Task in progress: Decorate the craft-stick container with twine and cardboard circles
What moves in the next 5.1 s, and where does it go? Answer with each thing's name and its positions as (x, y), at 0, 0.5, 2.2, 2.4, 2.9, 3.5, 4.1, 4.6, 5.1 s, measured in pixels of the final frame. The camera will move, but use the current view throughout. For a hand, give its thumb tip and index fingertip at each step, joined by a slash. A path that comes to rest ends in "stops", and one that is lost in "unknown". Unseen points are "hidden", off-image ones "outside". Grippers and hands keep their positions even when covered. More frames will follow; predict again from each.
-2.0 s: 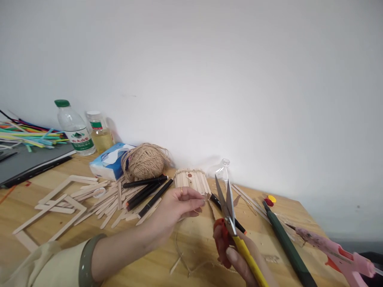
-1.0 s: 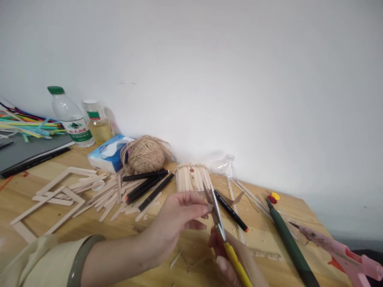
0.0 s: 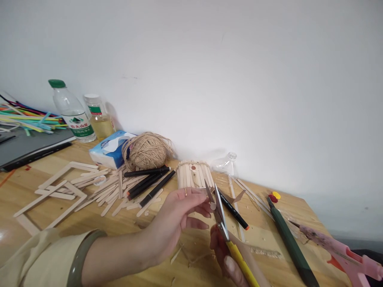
scissors with red and yellow handles: (224, 230) (241, 228) hidden (222, 244) stops
craft-stick container: (194, 178) (194, 178) (194, 178) (194, 178) (194, 178) (197, 180) (198, 185) (195, 188) (193, 189)
small wooden stick piece: (213, 206) (214, 204) (190, 167) (193, 164) (211, 180) (210, 176) hidden hidden hidden
left hand: (209, 196)/(210, 201) (216, 203)/(216, 199) (189, 167)/(190, 165) (193, 165)/(195, 164) (212, 179)/(209, 177) (202, 168)/(205, 167) (202, 179)/(200, 172) (194, 176)/(197, 170) (194, 173)/(196, 171)
right hand: (225, 257)/(212, 252) (242, 247)/(223, 241) unknown

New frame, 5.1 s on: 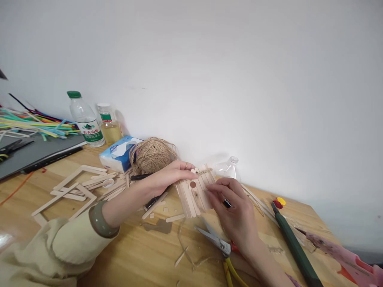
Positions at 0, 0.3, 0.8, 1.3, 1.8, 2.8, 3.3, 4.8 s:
craft-stick container: (197, 192) (197, 193) (197, 194) (196, 198) (201, 181) (198, 182) stops
left hand: (198, 177)/(199, 175) (201, 190)/(208, 182) (199, 185)/(208, 173) (202, 190)/(206, 174) (200, 188)/(206, 180) (165, 206)/(167, 209) (171, 255)/(174, 253) (195, 195)/(198, 194)
right hand: (212, 191)/(206, 189) (210, 194)/(206, 193) (211, 194)/(207, 193) (209, 196)/(207, 195) (206, 193)/(204, 199) (189, 266)/(177, 256) (224, 286)/(216, 264) unknown

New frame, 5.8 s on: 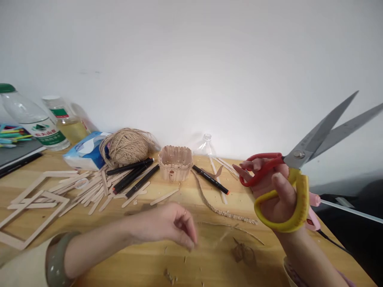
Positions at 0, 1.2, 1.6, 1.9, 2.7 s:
scissors with red and yellow handles: (296, 160) hidden (228, 169) (215, 170) hidden
small wooden stick offcut: hidden hidden (185, 164) (188, 174) (194, 189)
left hand: (207, 255)/(201, 249) (204, 265)/(205, 260) (188, 167)/(186, 162) (190, 173)/(185, 173) (197, 191)/(196, 188)

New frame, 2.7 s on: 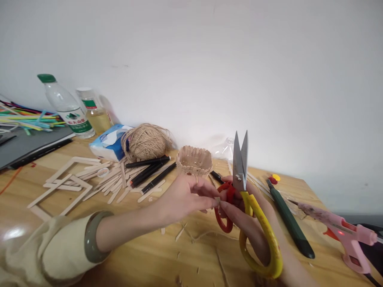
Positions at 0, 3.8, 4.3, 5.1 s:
scissors with red and yellow handles: hidden (251, 217) (232, 205) (224, 208)
wooden craft stick: hidden (195, 186) (208, 193) (214, 205)
left hand: (222, 205)/(220, 201) (196, 195)/(191, 192) (220, 191)/(210, 189) (223, 201)/(210, 201)

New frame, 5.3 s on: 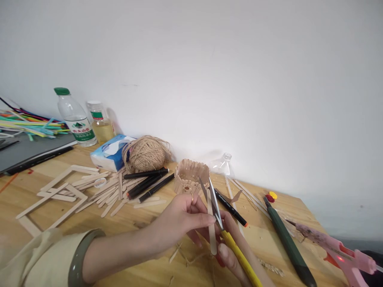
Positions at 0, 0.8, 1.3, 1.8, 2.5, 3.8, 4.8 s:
scissors with red and yellow handles: (220, 226) (220, 226) (223, 228) (227, 228) (226, 229) (230, 233) (226, 235)
wooden craft stick: (211, 223) (212, 225) (212, 228) (207, 226) (206, 229) (198, 212) (194, 198)
left hand: (219, 218)/(206, 219) (220, 220)/(206, 221) (220, 221)/(206, 221) (221, 222)/(203, 219) (222, 223)/(203, 223) (201, 211)/(194, 211) (201, 202)/(199, 200)
right hand: (221, 247)/(206, 221) (220, 248)/(207, 226) (225, 254)/(213, 229) (231, 256)/(217, 233) (231, 258)/(213, 225) (237, 263)/(222, 242) (238, 266)/(212, 239)

